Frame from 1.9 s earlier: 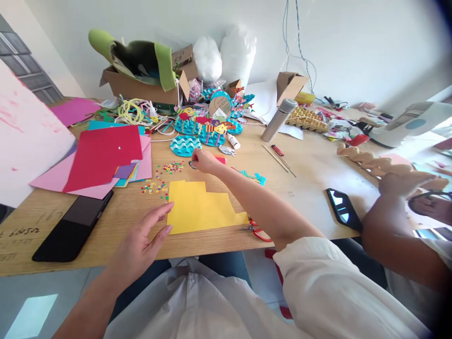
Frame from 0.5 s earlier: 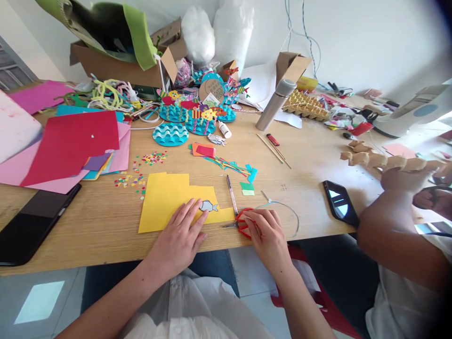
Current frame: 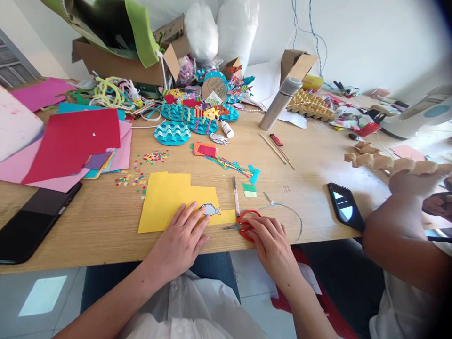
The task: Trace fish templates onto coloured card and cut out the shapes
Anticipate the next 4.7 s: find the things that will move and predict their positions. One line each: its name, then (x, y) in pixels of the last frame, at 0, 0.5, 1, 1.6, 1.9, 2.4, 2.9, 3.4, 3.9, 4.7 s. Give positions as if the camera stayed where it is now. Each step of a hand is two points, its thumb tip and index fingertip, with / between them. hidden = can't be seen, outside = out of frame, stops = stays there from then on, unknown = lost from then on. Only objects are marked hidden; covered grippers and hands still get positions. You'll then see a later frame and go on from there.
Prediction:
small white paper fish template: (210, 210) (209, 212) (206, 208) (203, 195) (203, 194) (203, 191) (204, 190) (204, 192) (204, 192) (181, 179)
red-handled scissors: (242, 225) (241, 229) (228, 236) (222, 235) (212, 227) (214, 225) (214, 225) (214, 224) (214, 224) (210, 223)
left hand: (207, 236)/(211, 218) (206, 235)/(210, 220) (206, 231)/(207, 215) (204, 215)/(204, 203) (203, 214)/(203, 201) (204, 211)/(203, 198) (204, 210)/(204, 197) (204, 210)/(205, 199) (202, 209)/(205, 199) (179, 194)/(179, 187)
right hand: (253, 230)/(244, 221) (254, 232)/(243, 226) (242, 238)/(232, 230) (237, 241)/(226, 230) (227, 235)/(217, 223) stops

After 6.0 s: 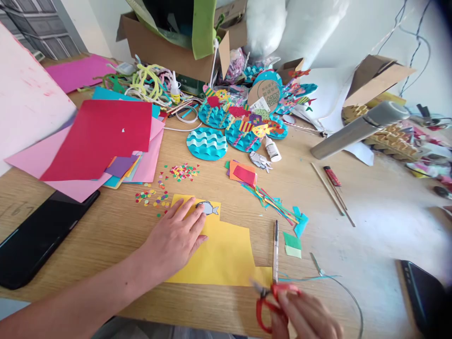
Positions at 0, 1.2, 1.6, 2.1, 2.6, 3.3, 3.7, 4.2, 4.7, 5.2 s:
red-handled scissors: (268, 299) (238, 209) stops
white pen with black tip: (275, 250) (275, 250) (278, 258) (265, 228) (222, 225) (227, 228) (221, 189) (214, 187) (213, 188) (218, 187)
right hand: (276, 295)/(274, 285) (265, 221)/(267, 220) (280, 238)/(278, 226) (241, 211)/(236, 205) (230, 221)/(215, 212) (232, 216)/(221, 206) (210, 187)/(210, 196) (199, 191)/(204, 197) (200, 192)/(204, 198) (207, 189)/(212, 195)

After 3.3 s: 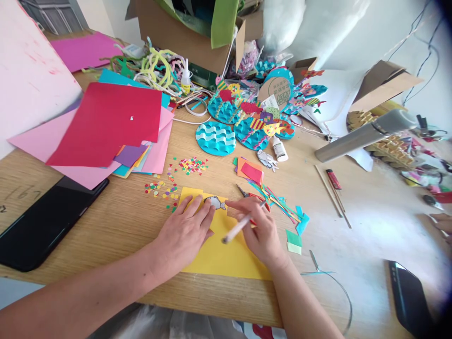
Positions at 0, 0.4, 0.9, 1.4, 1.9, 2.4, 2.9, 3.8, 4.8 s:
white pen with black tip: (242, 223) (240, 185) (229, 183) (228, 183) (232, 183) (236, 182) (241, 182) (246, 190) (250, 197)
right hand: (244, 212)/(233, 202) (226, 182)/(222, 191) (211, 185)/(215, 192) (212, 187)/(215, 193) (218, 184)/(222, 190) (222, 183)/(225, 190) (227, 182)/(229, 190) (228, 190)/(231, 195) (233, 193)/(235, 200)

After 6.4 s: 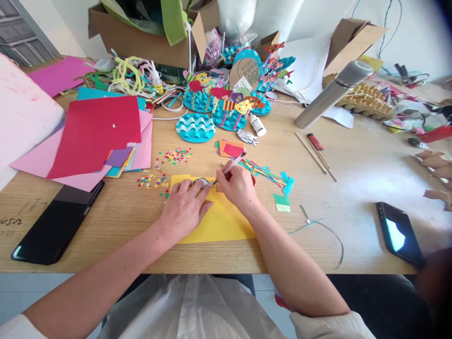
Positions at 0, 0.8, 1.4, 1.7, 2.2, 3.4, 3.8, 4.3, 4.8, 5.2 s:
white pen with black tip: (230, 168) (224, 167) (208, 163) (207, 163) (205, 164) (204, 167) (204, 167) (205, 168) (204, 168) (234, 156)
left hand: (210, 201)/(209, 188) (212, 205)/(207, 188) (213, 211)/(206, 191) (214, 211)/(206, 191) (215, 212)/(206, 192) (214, 213)/(206, 193) (214, 212)/(205, 193) (214, 213)/(206, 192) (214, 212)/(205, 193) (208, 208)/(205, 195)
right hand: (220, 172)/(222, 178) (212, 166)/(214, 173) (197, 165)/(200, 173) (196, 166)/(200, 174) (193, 167)/(198, 175) (193, 170)/(197, 178) (193, 171)/(197, 179) (193, 171)/(197, 178) (193, 172)/(197, 179) (213, 156)/(219, 163)

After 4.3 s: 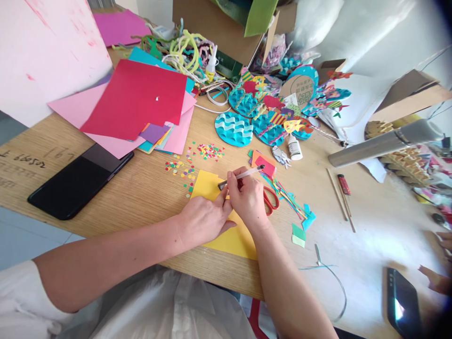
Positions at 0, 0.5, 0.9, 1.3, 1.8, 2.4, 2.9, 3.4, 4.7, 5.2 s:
small white paper fish template: (222, 187) (222, 187) (228, 190) (235, 193) (230, 192) stops
white pen with black tip: (243, 175) (243, 175) (294, 179) (280, 225) (248, 210) (243, 208) (248, 206) (250, 207) (252, 208) (258, 205)
left hand: (233, 222)/(229, 198) (234, 222)/(228, 199) (230, 217)/(228, 200) (227, 192)/(231, 187) (224, 191)/(229, 188) (223, 193)/(229, 189) (218, 190)/(227, 190) (218, 190)/(228, 189) (215, 192)/(225, 197) unknown
right hand: (229, 174)/(230, 182) (229, 175)/(230, 184) (270, 170)/(268, 178) (266, 217)/(261, 216) (236, 206)/(234, 205) (233, 205)/(232, 205) (239, 204)/(239, 206) (240, 202)/(240, 206) (244, 204)/(243, 208) (248, 202)/(249, 203)

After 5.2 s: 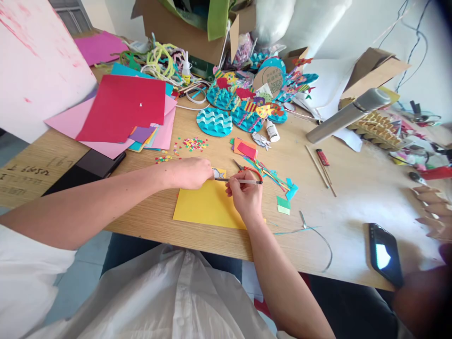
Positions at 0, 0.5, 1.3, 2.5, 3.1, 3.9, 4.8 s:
white pen with black tip: (239, 181) (241, 178) (244, 178) (247, 178) (246, 178) (250, 179) (252, 179)
right hand: (231, 180)/(232, 181) (234, 178)/(236, 179) (238, 177)/(239, 178) (240, 178)/(241, 179) (234, 178)/(239, 180) (238, 179)/(241, 180) (240, 177)/(242, 179)

